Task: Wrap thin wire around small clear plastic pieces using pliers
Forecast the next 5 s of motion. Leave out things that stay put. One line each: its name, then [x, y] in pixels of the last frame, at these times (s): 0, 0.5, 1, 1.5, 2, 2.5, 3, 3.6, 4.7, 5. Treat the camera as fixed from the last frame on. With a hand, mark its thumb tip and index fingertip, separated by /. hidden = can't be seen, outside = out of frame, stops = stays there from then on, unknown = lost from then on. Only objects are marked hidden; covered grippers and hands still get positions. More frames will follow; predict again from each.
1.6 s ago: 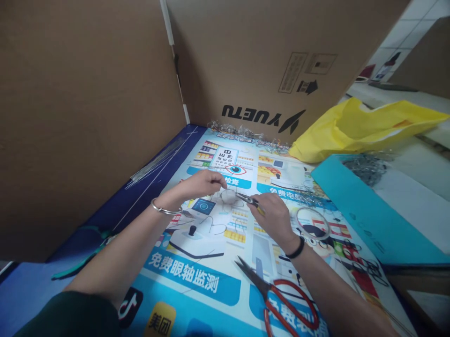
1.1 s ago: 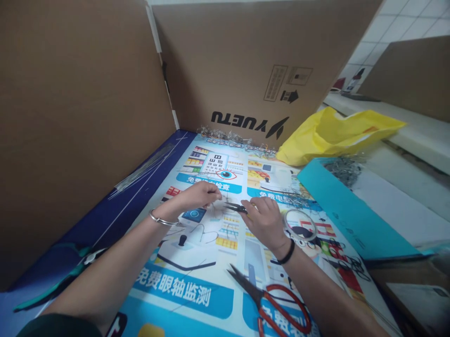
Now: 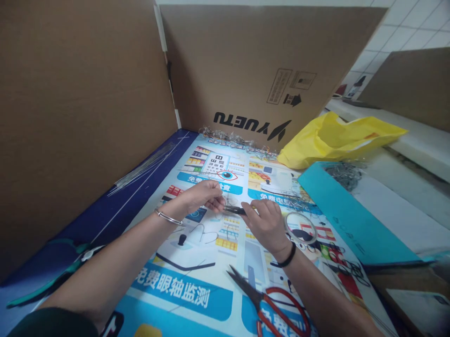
left hand: [224, 195]/[219, 196] [226, 195]/[220, 197] [229, 194]/[223, 198] [222, 204]/[222, 210] [225, 191]/[221, 197] [226, 195]/[222, 200] [225, 199]/[222, 203] [226, 201]/[222, 204] [225, 202]/[225, 201] [222, 204]/[224, 204]
right hand: [244, 213]/[242, 205] [244, 213]/[241, 207] [242, 215]/[242, 209] [237, 222]/[239, 220] [239, 215]/[240, 209] [239, 218]/[239, 208] [241, 217]/[238, 210] [242, 217]/[237, 211] [236, 221]/[239, 217] [233, 222]/[235, 217]

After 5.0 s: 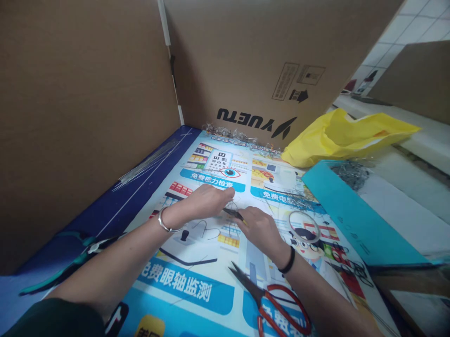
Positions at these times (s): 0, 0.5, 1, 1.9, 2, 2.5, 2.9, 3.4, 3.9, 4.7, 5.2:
yellow-handled needle-nose pliers: [236, 215] [251, 204] [247, 205] [245, 205] [244, 205] [245, 206] [244, 207] [243, 207] [240, 212] [245, 205] [245, 209]
thin bent silver wire piece: [228, 205] [205, 175] [203, 193] [195, 196] [191, 199] [189, 206] [185, 200] [210, 190] [220, 197] [230, 200] [231, 206]
left hand: [225, 201]/[227, 201] [201, 177]/[199, 184] [196, 195]/[192, 200] [190, 199]/[188, 202] [184, 203]/[181, 207] [180, 210]/[178, 214] [179, 202]/[179, 206] [204, 188]/[208, 192] [217, 191]/[218, 193] [223, 195]/[227, 200] [225, 197]/[230, 203]
right hand: [236, 219]/[238, 214] [246, 206]/[246, 207] [242, 208]/[244, 206] [241, 208]/[243, 206] [241, 209]/[243, 205] [240, 211]/[242, 206] [240, 211]/[242, 206] [240, 212]/[241, 207] [240, 215]/[239, 208] [241, 212]/[238, 213] [239, 217]/[236, 218]

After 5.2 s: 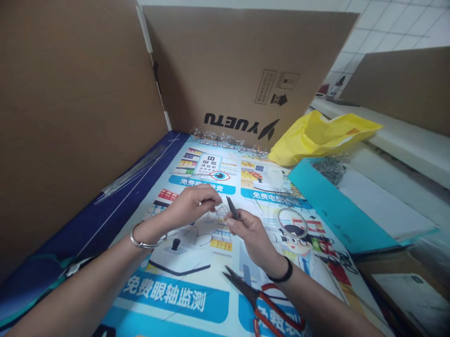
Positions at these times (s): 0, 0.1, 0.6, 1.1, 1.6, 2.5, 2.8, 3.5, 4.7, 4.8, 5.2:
yellow-handled needle-nose pliers: [234, 212] [234, 212] [236, 212] [228, 222] [224, 223] [237, 208] stops
thin bent silver wire piece: [221, 210] [221, 210] [225, 208] [231, 209] [230, 209] [217, 200] [217, 201] [218, 203] [216, 205] [216, 205] [220, 204]
left hand: [214, 201]/[220, 207] [214, 201]/[220, 207] [222, 202]/[225, 202] [229, 202]/[233, 202] [232, 206]/[234, 203] [214, 193]/[217, 198] [215, 198]/[221, 201] [218, 200]/[222, 203] [219, 196]/[216, 202] [219, 196]/[216, 201] [222, 199]/[218, 201]
right hand: [229, 220]/[226, 221] [229, 220]/[226, 221] [230, 219]/[230, 221] [231, 224]/[226, 222] [230, 224]/[223, 222] [239, 213]/[237, 209] stops

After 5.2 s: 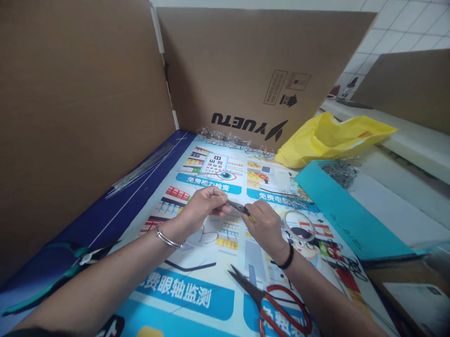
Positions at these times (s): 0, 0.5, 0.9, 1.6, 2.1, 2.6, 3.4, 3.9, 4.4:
left hand: [229, 197]/[225, 199] [230, 200]/[222, 200] [228, 196]/[224, 197] [224, 193]/[226, 199] [220, 199]/[224, 203] [216, 203]/[222, 204] [215, 206]/[224, 203] stops
right hand: [242, 213]/[244, 211] [242, 213]/[244, 214] [241, 212]/[244, 213] [238, 216]/[242, 214] [236, 220]/[240, 214] stops

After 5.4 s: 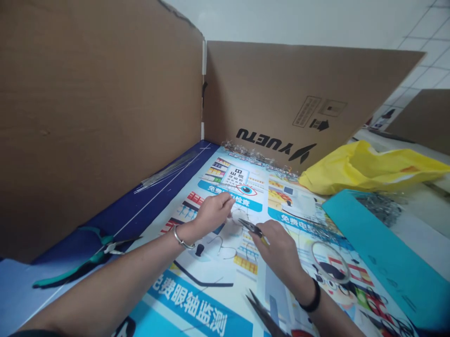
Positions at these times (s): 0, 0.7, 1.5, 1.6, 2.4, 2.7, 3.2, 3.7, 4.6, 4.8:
thin bent silver wire piece: [234, 213] [234, 218] [236, 218] [236, 221] [238, 223] [238, 224] [240, 222] [240, 221] [238, 224] [237, 225]
left hand: [233, 200]/[230, 211] [235, 207]/[233, 215] [236, 206]/[235, 216] [236, 206]/[234, 215] [242, 211]/[238, 218] [242, 213]/[239, 218] [242, 215]/[242, 214] [240, 217]/[242, 214] [235, 221]/[239, 216] [235, 221]/[239, 217]
right hand: [254, 233]/[256, 232] [251, 234]/[255, 237] [255, 237]/[259, 239] [255, 238]/[259, 239] [250, 242]/[259, 240] [251, 242]/[258, 241] [252, 241]/[261, 240] stops

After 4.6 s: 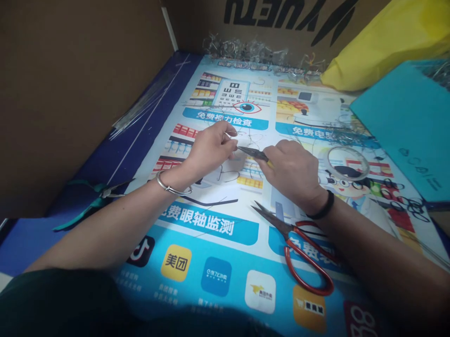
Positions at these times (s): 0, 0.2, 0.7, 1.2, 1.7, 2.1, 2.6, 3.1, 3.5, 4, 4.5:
yellow-handled needle-nose pliers: [256, 154] [255, 154] [257, 154] [258, 153] [258, 156] [258, 162] [255, 163] stops
left hand: [233, 143]/[237, 138] [234, 144]/[237, 138] [239, 143]/[239, 133] [242, 135]/[238, 137] [238, 135]/[239, 142] [236, 145]/[235, 152] [236, 145]/[233, 157] stops
right hand: [261, 160]/[268, 159] [260, 160]/[267, 159] [259, 161]/[267, 159] [256, 160]/[264, 159] [258, 162]/[266, 162] [261, 166]/[269, 168] stops

